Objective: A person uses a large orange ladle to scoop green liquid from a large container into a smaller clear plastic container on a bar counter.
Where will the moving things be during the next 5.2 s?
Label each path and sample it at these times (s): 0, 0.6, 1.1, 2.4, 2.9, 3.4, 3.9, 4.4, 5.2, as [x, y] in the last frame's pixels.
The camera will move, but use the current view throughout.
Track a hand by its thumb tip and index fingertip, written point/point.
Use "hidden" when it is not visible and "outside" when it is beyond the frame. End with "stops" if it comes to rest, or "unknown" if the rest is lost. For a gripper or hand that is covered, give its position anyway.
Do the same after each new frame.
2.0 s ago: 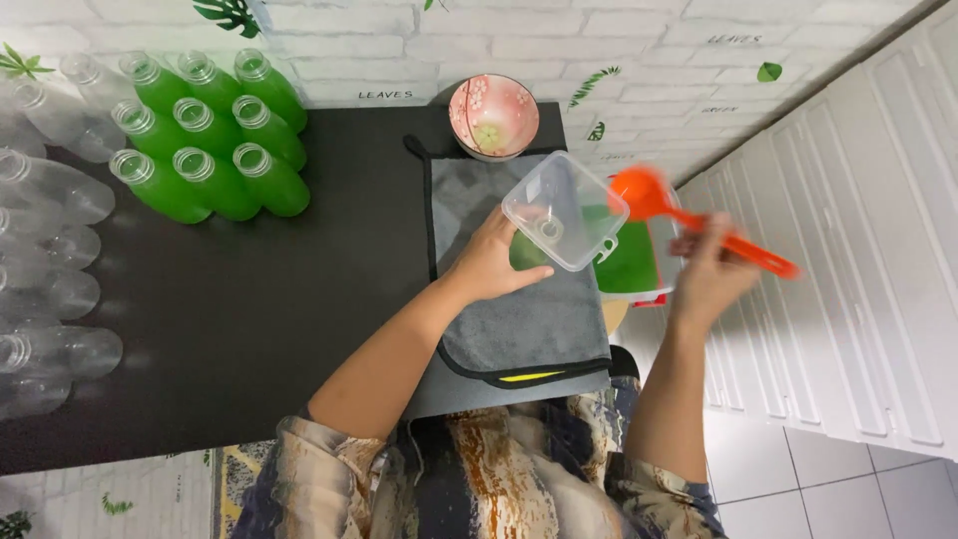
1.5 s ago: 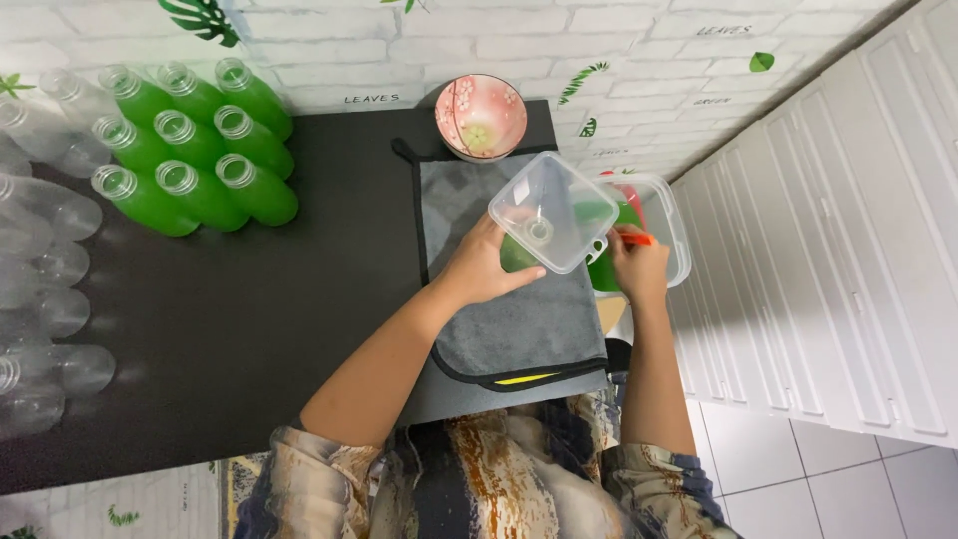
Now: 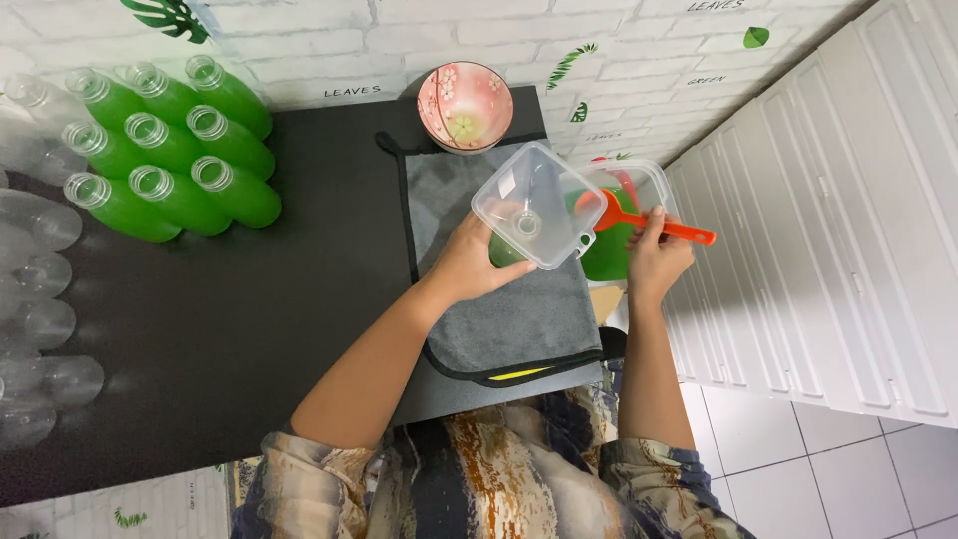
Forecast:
orange ladle: [635, 219] [638, 220] [642, 219] [643, 222] [644, 222] [644, 223] [728, 195] [659, 222] [647, 232]
right hand: [661, 209]/[643, 218] [666, 210]/[647, 220] [674, 210]/[653, 219] [681, 213]/[656, 222] [680, 213]/[655, 222] [682, 213]/[656, 223] [803, 182]/[754, 197] [726, 200]/[678, 225] [706, 215]/[664, 230]

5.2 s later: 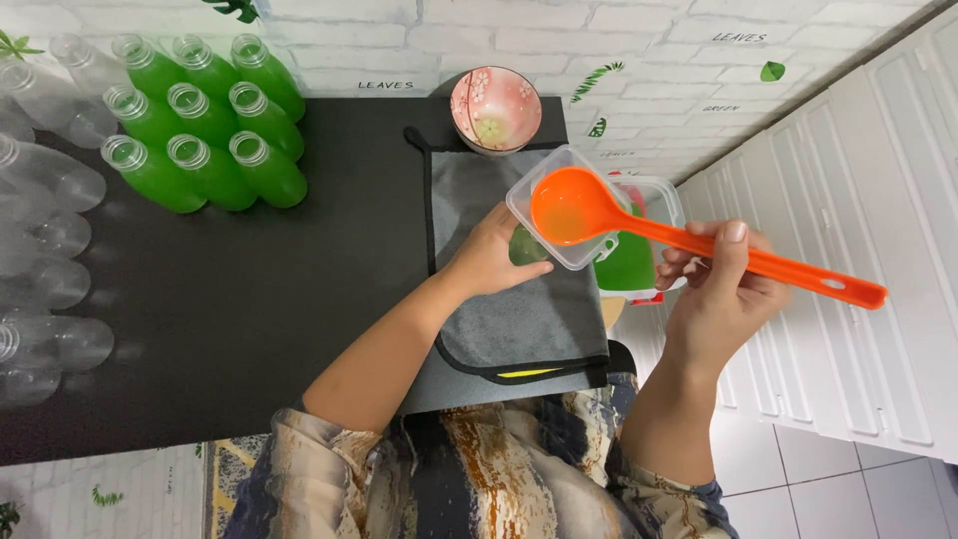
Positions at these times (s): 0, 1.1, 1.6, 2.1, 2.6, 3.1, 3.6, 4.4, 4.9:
orange ladle: [677, 238] [673, 247] [668, 253] [673, 249] [654, 224] [634, 239] stops
right hand: [737, 225]/[692, 237] [727, 239]/[683, 246] [724, 258]/[686, 254] [734, 285]/[705, 251] [665, 217]/[662, 222] [614, 236]/[619, 237] [623, 233]/[622, 233] [615, 239]/[617, 239] [621, 234]/[622, 235]

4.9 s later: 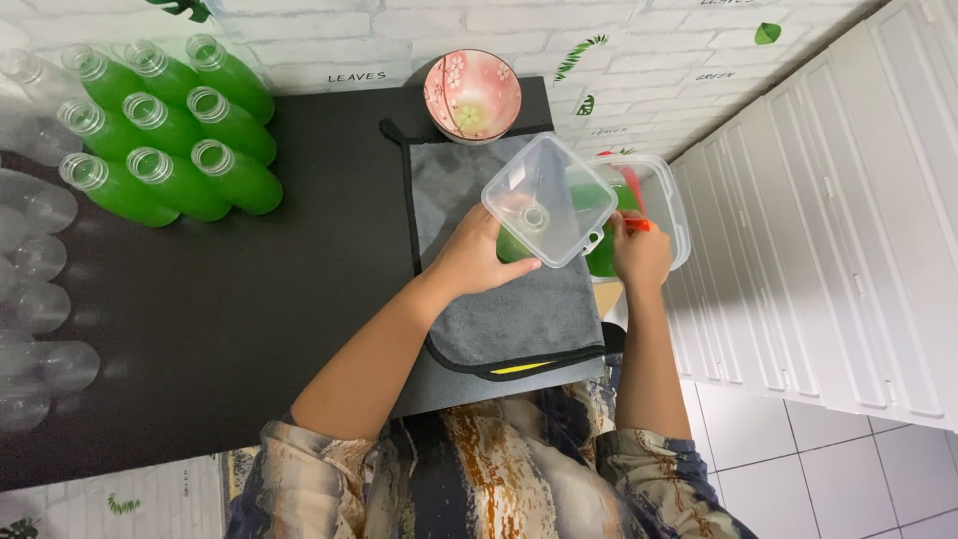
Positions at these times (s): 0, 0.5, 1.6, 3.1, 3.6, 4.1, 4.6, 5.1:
orange ladle: [632, 223] [633, 222] [643, 215] [645, 222] [649, 220] [699, 205] [748, 182] [665, 204]
right hand: [614, 217]/[616, 218] [618, 215]/[618, 216] [668, 206]/[648, 214] [681, 209]/[652, 219] [690, 211]/[658, 218] [758, 191]/[713, 201] [855, 165]/[775, 190] [728, 184]/[674, 201]

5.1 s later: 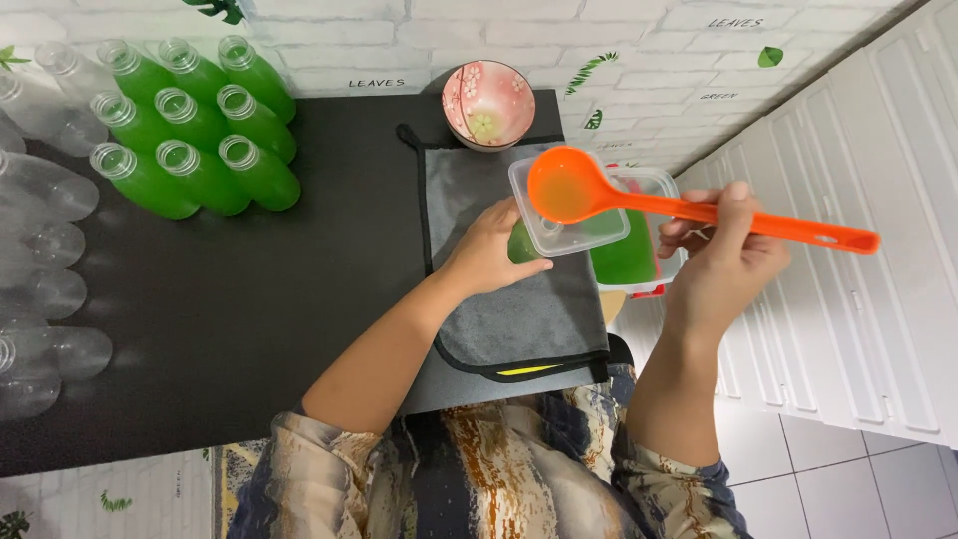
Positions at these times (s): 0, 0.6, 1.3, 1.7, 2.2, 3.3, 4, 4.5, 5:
orange ladle: [677, 208] [675, 214] [671, 216] [677, 241] [681, 248] [686, 238] [639, 219] stops
right hand: [738, 189]/[686, 205] [745, 204]/[697, 205] [740, 209]/[694, 210] [744, 232]/[703, 234] [751, 243]/[696, 245] [745, 260]/[707, 249] [640, 213]/[634, 214] [617, 227]/[616, 227] [621, 225]/[620, 229]

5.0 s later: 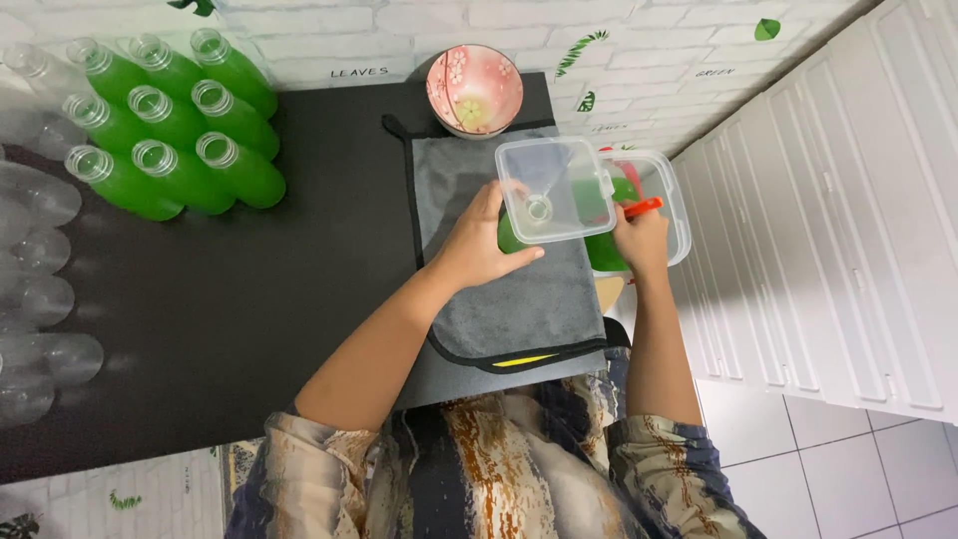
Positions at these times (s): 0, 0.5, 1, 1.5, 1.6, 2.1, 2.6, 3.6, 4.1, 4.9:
orange ladle: [635, 210] [635, 205] [637, 203] [638, 205] [640, 204] [640, 206] [637, 209] [650, 211] stops
right hand: [617, 210]/[615, 214] [614, 200]/[618, 207] [618, 197]/[622, 214] [620, 200]/[624, 222] [623, 196]/[623, 219] [654, 191]/[641, 209] [642, 197]/[633, 215] [671, 198]/[650, 214] [687, 198]/[662, 208] [690, 197]/[663, 207]

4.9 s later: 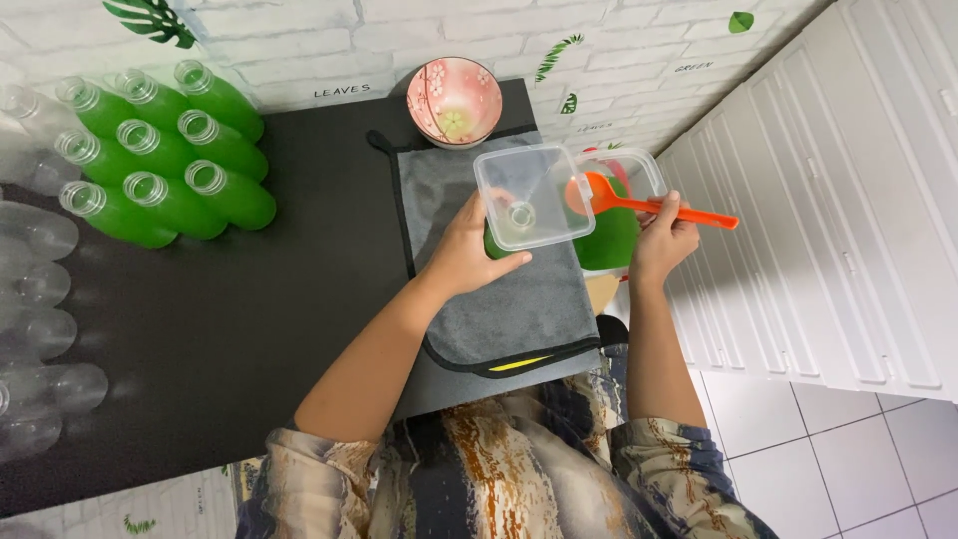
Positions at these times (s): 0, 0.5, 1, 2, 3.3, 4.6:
orange ladle: [642, 205] [640, 208] [640, 211] [651, 204] [632, 201] [639, 183]
right hand: [674, 192]/[649, 203] [674, 194]/[647, 205] [671, 194]/[645, 206] [690, 189]/[664, 202] [678, 171]/[644, 195] [701, 176]/[662, 185]

